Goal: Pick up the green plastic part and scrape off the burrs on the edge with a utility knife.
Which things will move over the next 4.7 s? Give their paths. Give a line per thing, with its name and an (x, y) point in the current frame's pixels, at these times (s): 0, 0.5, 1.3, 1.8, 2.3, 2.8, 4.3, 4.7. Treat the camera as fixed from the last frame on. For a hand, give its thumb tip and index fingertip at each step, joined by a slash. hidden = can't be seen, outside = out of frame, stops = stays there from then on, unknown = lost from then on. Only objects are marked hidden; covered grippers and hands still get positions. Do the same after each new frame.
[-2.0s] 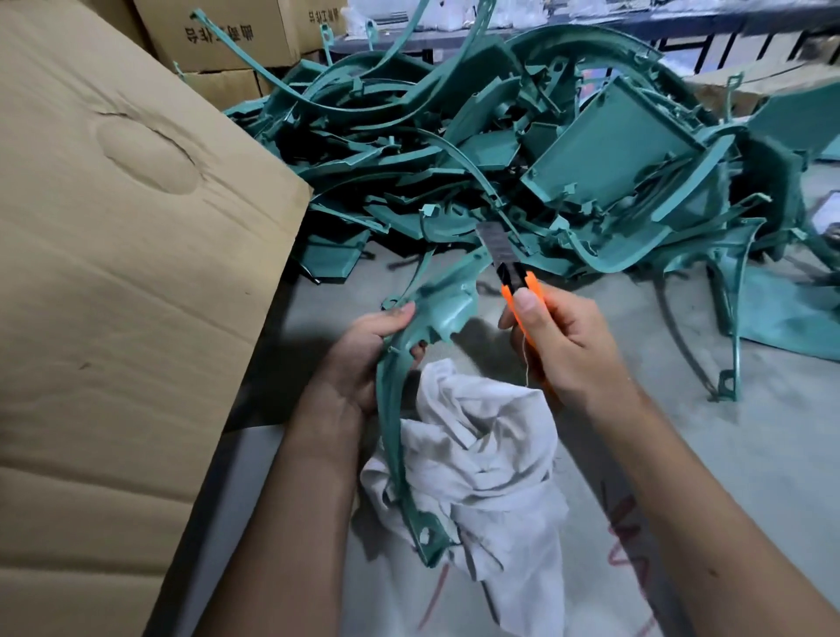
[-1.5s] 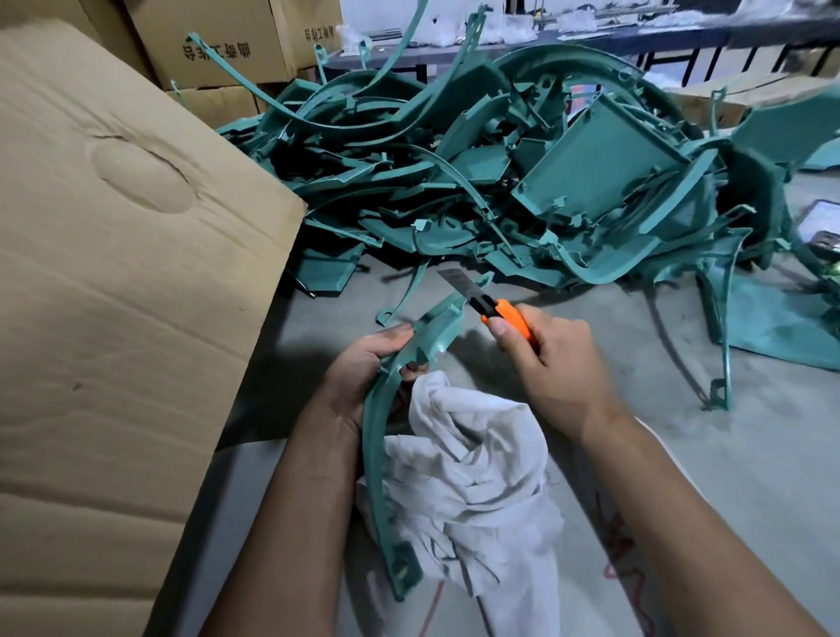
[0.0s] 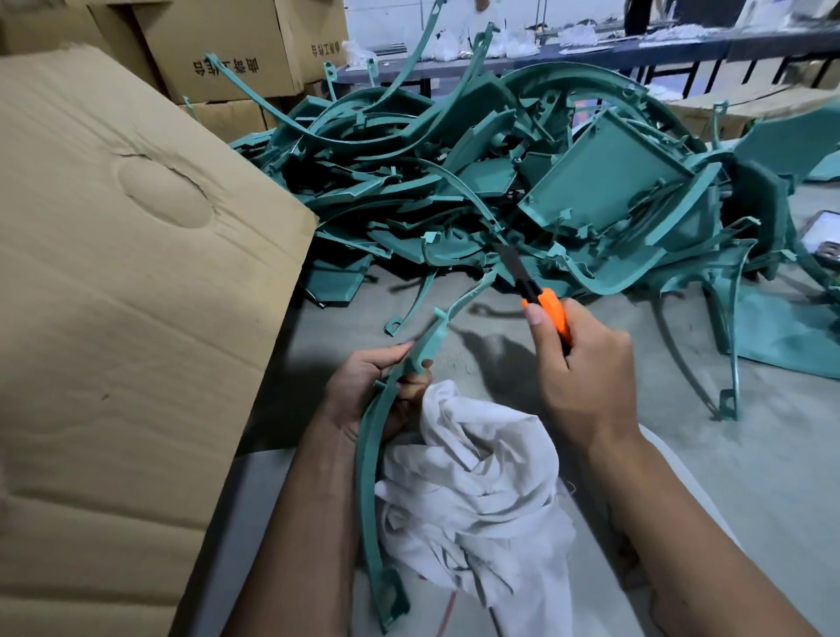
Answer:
green plastic part with curved arm: (412, 357) (406, 339) (418, 346) (394, 345) (401, 348) (397, 345) (408, 323) (408, 322)
orange utility knife: (547, 307) (532, 307) (548, 300) (534, 328) (536, 325) (493, 335) (468, 335) (461, 337)
left hand: (419, 353)/(436, 347) (415, 358)/(428, 335) (424, 359)/(447, 345) (383, 342)/(399, 314) (387, 347)/(408, 322) (385, 340)/(408, 325) (413, 346)/(416, 333) (414, 348)/(419, 337)
right hand: (531, 305)/(550, 350) (521, 311)/(531, 336) (547, 297)/(548, 333) (544, 312)/(538, 351) (551, 306)/(535, 350) (505, 323)/(503, 355) (466, 337)/(482, 353) (464, 341)/(475, 360)

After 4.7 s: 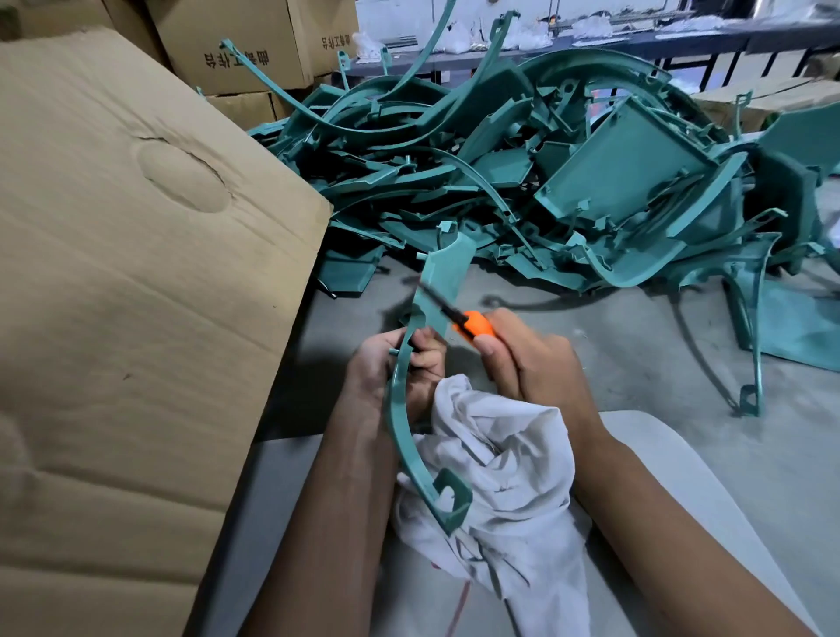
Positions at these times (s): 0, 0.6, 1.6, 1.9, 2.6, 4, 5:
green plastic part with curved arm: (423, 313) (424, 311) (447, 312) (440, 313) (455, 328) (451, 324) (442, 305)
orange utility knife: (478, 327) (488, 335) (494, 311) (504, 310) (518, 312) (508, 319) (489, 317)
left hand: (428, 339)/(434, 327) (428, 338)/(432, 324) (451, 362)/(474, 367) (450, 317)/(440, 326) (444, 313)/(445, 310) (442, 305)/(430, 302) (450, 320)/(438, 297)
right hand: (482, 331)/(491, 350) (498, 330)/(492, 352) (499, 315)/(487, 327) (508, 315)/(499, 329) (507, 315)/(536, 338) (495, 317)/(514, 333) (482, 330)/(482, 290)

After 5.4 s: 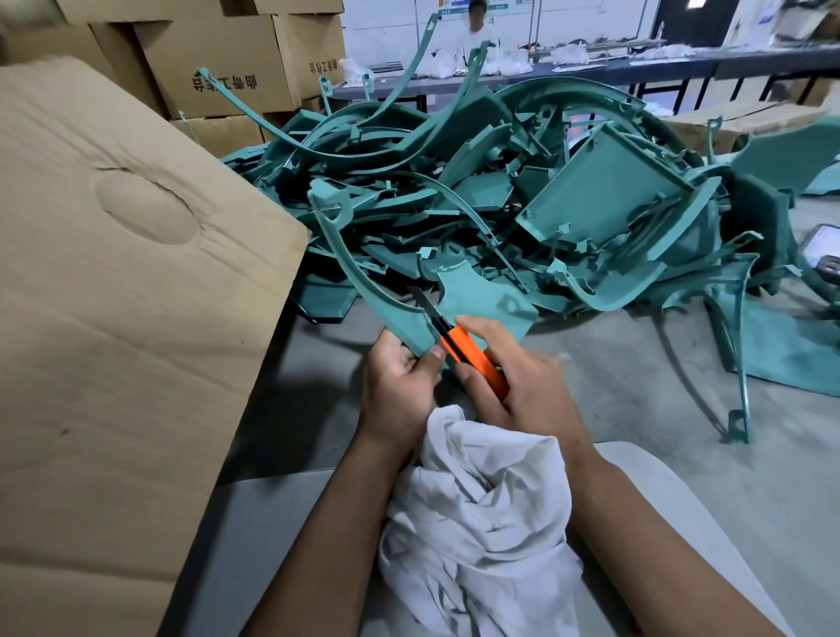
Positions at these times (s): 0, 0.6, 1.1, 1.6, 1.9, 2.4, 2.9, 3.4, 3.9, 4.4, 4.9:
green plastic part with curved arm: (423, 331) (425, 335) (432, 328) (393, 331) (384, 323) (410, 395) (392, 415) (382, 438) stops
orange utility knife: (470, 353) (482, 347) (489, 342) (493, 338) (538, 323) (481, 354) (515, 344) (472, 384) (475, 385) (516, 352) (517, 351)
left hand: (433, 353)/(434, 331) (436, 356)/(421, 334) (431, 345)/(428, 325) (333, 308)/(327, 274) (329, 305)/(332, 281) (403, 360)/(421, 356) (388, 373)/(403, 360) (380, 389)/(389, 380) (377, 389)/(386, 378) (376, 395)/(387, 386) (375, 400)/(386, 393)
right hand: (464, 363)/(459, 322) (476, 353)/(473, 318) (485, 353)/(480, 308) (492, 344)/(488, 316) (535, 329)/(535, 307) (480, 357)/(470, 342) (507, 341)/(505, 325) (465, 392)/(454, 369) (470, 391)/(461, 379) (512, 355)/(506, 341) (522, 362)/(514, 337)

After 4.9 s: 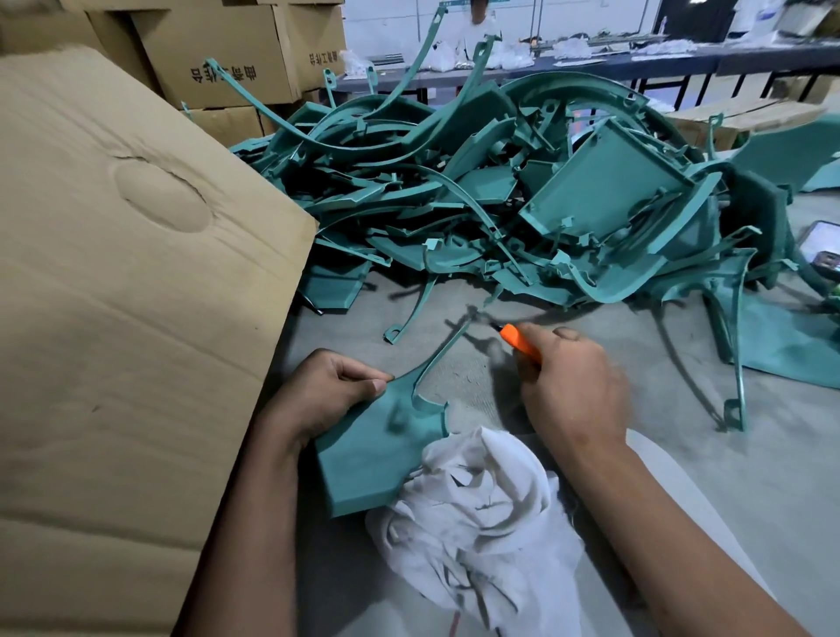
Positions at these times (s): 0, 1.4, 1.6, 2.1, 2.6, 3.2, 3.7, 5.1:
green plastic part with curved arm: (383, 431) (384, 431) (387, 429) (393, 412) (390, 408) (403, 388) (456, 397) hidden
orange utility knife: (520, 341) (526, 336) (538, 322) (487, 358) (477, 374) (517, 342) (564, 338) (516, 343)
left hand: (380, 389)/(391, 382) (381, 387)/(390, 378) (383, 384)/(390, 374) (385, 367)/(396, 351) (381, 360)/(391, 346) (388, 341)/(402, 330) (458, 394)/(469, 422) unknown
right hand: (524, 353)/(517, 329) (524, 340)/(518, 318) (539, 326)/(539, 300) (483, 362)/(475, 349) (472, 380)/(461, 368) (485, 347)/(490, 354) (532, 322)/(497, 308) (475, 349)/(474, 321)

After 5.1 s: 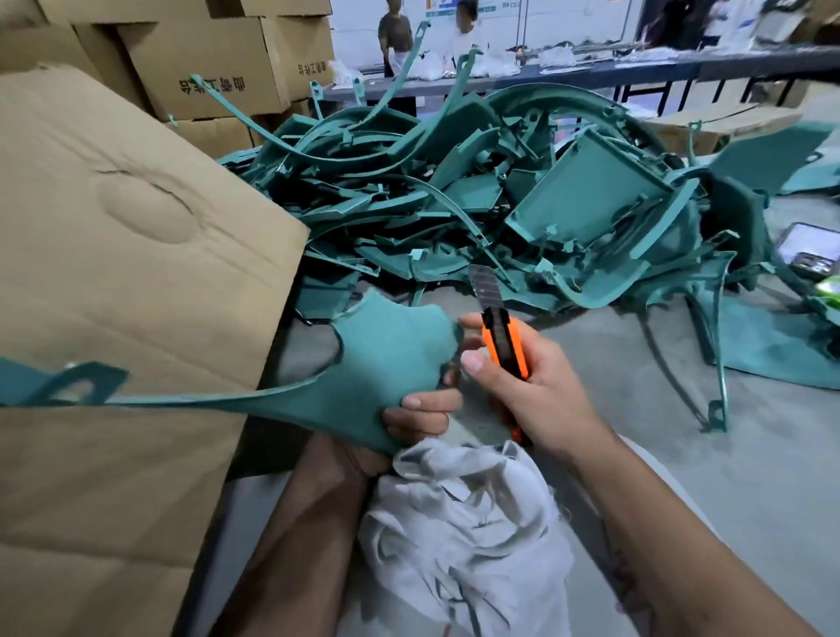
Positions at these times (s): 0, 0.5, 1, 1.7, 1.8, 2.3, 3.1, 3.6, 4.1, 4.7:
green plastic part with curved arm: hidden (453, 293) (393, 306) (422, 332) (426, 329) (436, 333) (437, 311) (400, 317) (384, 317) (371, 304)
orange utility knife: (504, 349) (573, 326) (489, 380) (512, 332) (508, 337) (509, 345) (508, 343) (524, 347) (515, 379) (515, 379)
right hand: (463, 357)/(462, 329) (504, 322)/(545, 348) (447, 379)/(469, 377) (505, 333)/(502, 343) (502, 334)/(495, 348) (501, 330)/(489, 346) (501, 329)/(495, 348) (502, 355)/(522, 321) (430, 432)/(424, 437) (441, 413)/(421, 422)

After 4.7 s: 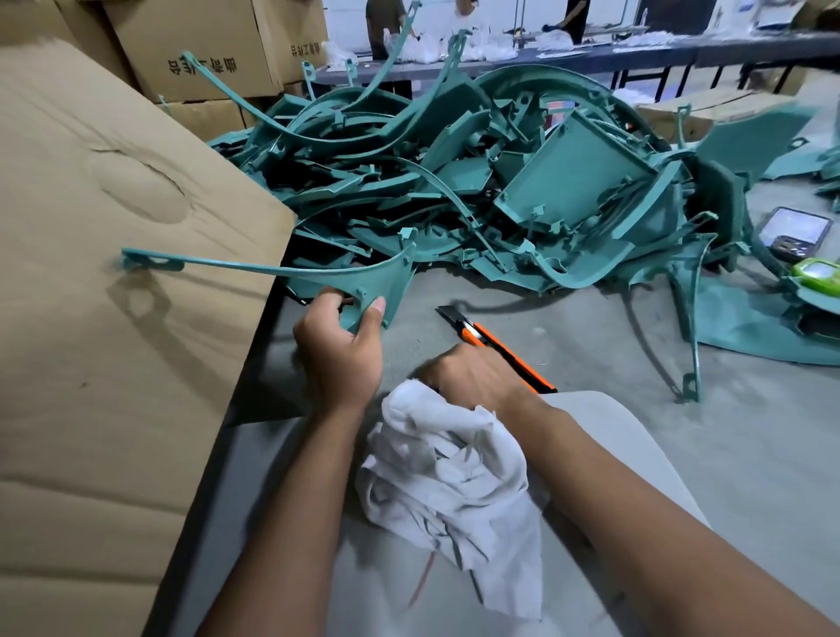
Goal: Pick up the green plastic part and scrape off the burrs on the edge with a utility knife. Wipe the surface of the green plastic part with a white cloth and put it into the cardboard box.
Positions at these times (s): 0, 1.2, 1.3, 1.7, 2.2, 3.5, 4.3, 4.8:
green plastic part with curved arm: (361, 281) (379, 287) (386, 279) (402, 281) (417, 299) (404, 261) (430, 267) (408, 290)
white cloth: (449, 483) (487, 359) (489, 346) (504, 324) (488, 321) (477, 337) (479, 349) (481, 337)
left hand: (375, 299)/(362, 304) (388, 310)/(379, 307) (389, 307)/(375, 292) (393, 302)/(375, 324) (418, 310)/(412, 307) (410, 291)/(396, 271) (433, 313)/(437, 288) (401, 338)/(402, 307)
right hand: (429, 386)/(410, 395) (502, 316)/(515, 329) (528, 315)/(538, 325) (549, 337)/(546, 314) (502, 298)/(516, 310) (463, 322)/(454, 321) (474, 312)/(467, 332) (482, 307)/(470, 313)

